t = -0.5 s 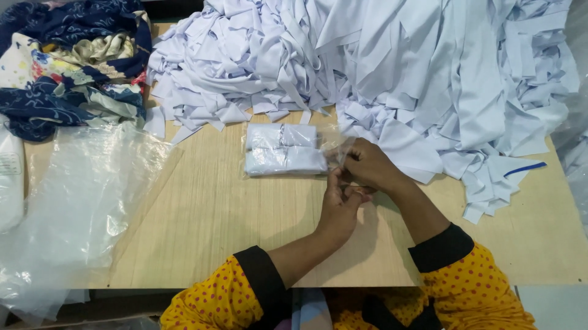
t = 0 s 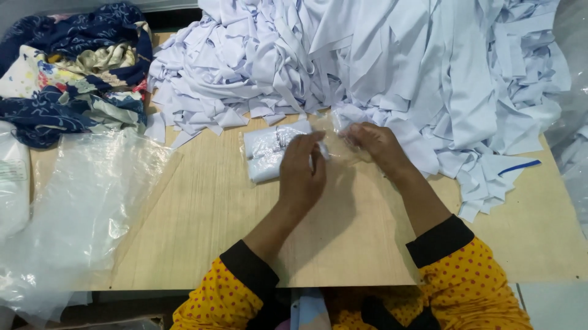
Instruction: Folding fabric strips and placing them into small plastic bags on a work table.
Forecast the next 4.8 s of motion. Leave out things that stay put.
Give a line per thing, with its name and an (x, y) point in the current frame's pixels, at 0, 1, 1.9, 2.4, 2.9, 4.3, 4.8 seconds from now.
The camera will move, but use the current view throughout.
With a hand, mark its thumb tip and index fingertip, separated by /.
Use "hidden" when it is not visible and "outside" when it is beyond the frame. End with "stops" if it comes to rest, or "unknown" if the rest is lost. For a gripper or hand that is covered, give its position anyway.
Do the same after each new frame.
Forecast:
clear plastic bag of folded white fabric: (280, 152) (316, 172) (331, 171) (324, 170) (325, 173) (328, 173) (328, 182)
left hand: (316, 151)/(323, 136) (310, 145)/(304, 142) (329, 149)/(327, 139) (297, 126)/(301, 125) (291, 128)/(276, 121) (298, 128)/(304, 127) (294, 134)/(305, 128)
right hand: (351, 127)/(341, 136) (364, 117)/(376, 99) (347, 132)/(351, 131) (350, 121)/(345, 124) (351, 123)/(365, 113) (355, 124)/(351, 120) (339, 140)/(339, 132)

